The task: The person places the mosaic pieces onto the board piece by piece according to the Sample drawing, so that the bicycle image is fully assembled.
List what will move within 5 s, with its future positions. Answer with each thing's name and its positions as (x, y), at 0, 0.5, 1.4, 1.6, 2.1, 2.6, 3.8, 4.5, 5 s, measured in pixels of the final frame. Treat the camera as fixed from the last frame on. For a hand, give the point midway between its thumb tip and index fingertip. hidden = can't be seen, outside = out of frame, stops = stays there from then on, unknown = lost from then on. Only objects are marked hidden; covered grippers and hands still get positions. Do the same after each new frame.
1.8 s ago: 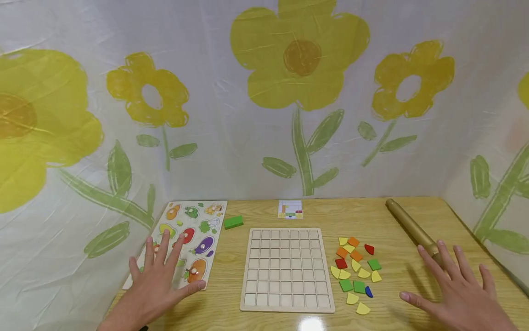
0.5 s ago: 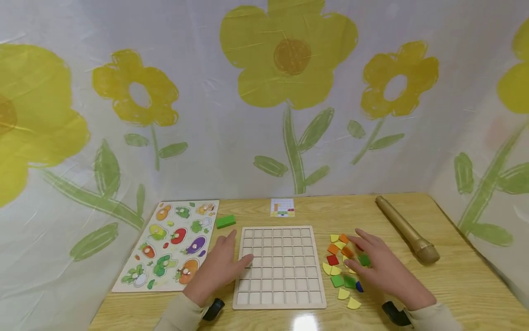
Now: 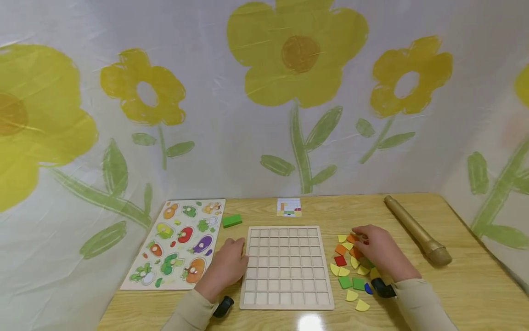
orange square mosaic piece: (351, 238) (351, 239) (350, 237) (351, 237) (338, 237) (279, 241) (265, 250) stops
right hand: (344, 236) (344, 237) (344, 238) (346, 238) (329, 237) (274, 241) (258, 248) (269, 244) (336, 247)

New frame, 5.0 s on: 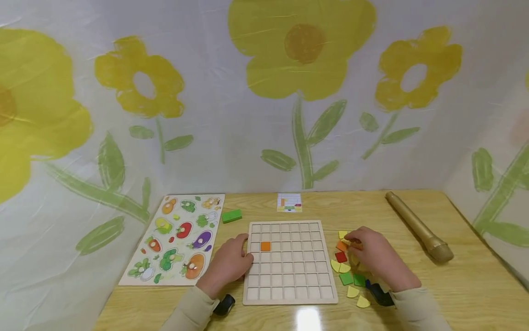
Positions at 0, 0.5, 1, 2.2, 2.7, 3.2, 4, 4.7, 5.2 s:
orange square mosaic piece: (355, 249) (355, 250) (356, 251) (357, 251) (353, 249) (293, 250) (265, 256) stops
right hand: (337, 244) (347, 249) (348, 250) (348, 252) (342, 250) (287, 250) (259, 253) stops

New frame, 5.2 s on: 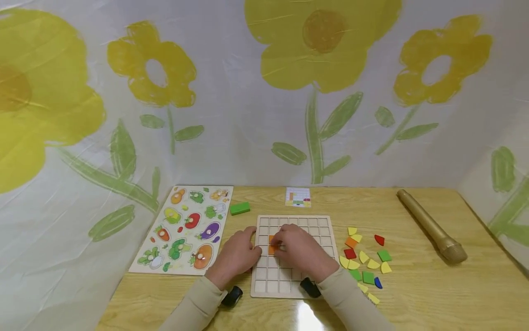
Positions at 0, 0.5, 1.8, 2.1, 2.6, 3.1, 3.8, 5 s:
orange square mosaic piece: (351, 243) hidden (347, 242) (347, 242) (347, 242) (312, 246) (273, 260) (272, 261)
right hand: (269, 248) (320, 242) (335, 242) (336, 242) (336, 243) (304, 246) (268, 257) (266, 259)

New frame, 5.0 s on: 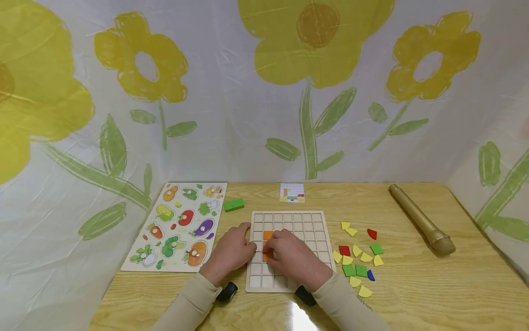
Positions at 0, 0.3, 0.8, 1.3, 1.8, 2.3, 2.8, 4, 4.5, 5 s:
yellow quarter-circle mosaic piece: (351, 232) (351, 232) (351, 232) (352, 232) (352, 232) (351, 234) (351, 234) (340, 233) (290, 232) (278, 234)
right hand: (261, 255) (261, 255) (288, 239) (338, 233) (342, 233) (342, 235) (341, 235) (330, 235) (284, 233) (272, 234)

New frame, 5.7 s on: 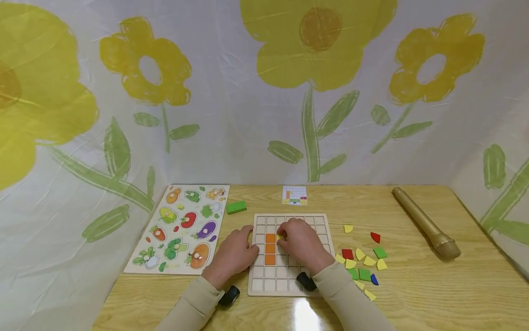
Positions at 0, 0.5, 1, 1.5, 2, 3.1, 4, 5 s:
yellow quarter-circle mosaic piece: (360, 255) (360, 255) (360, 255) (360, 255) (360, 255) (358, 252) (356, 252) (273, 262)
right hand: (273, 237) (274, 237) (284, 234) (327, 248) (345, 250) (345, 252) (346, 250) (268, 261)

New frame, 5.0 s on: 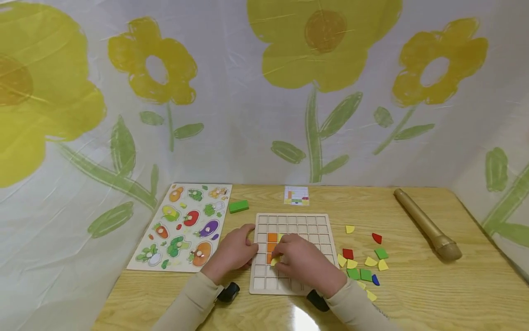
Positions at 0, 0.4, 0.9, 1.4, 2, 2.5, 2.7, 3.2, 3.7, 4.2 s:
yellow quarter-circle mosaic piece: (274, 261) (258, 272) stops
right hand: (270, 260) (254, 269) (255, 268) (255, 268) (256, 269) (302, 266) (325, 265) (355, 279) (356, 277) (349, 246)

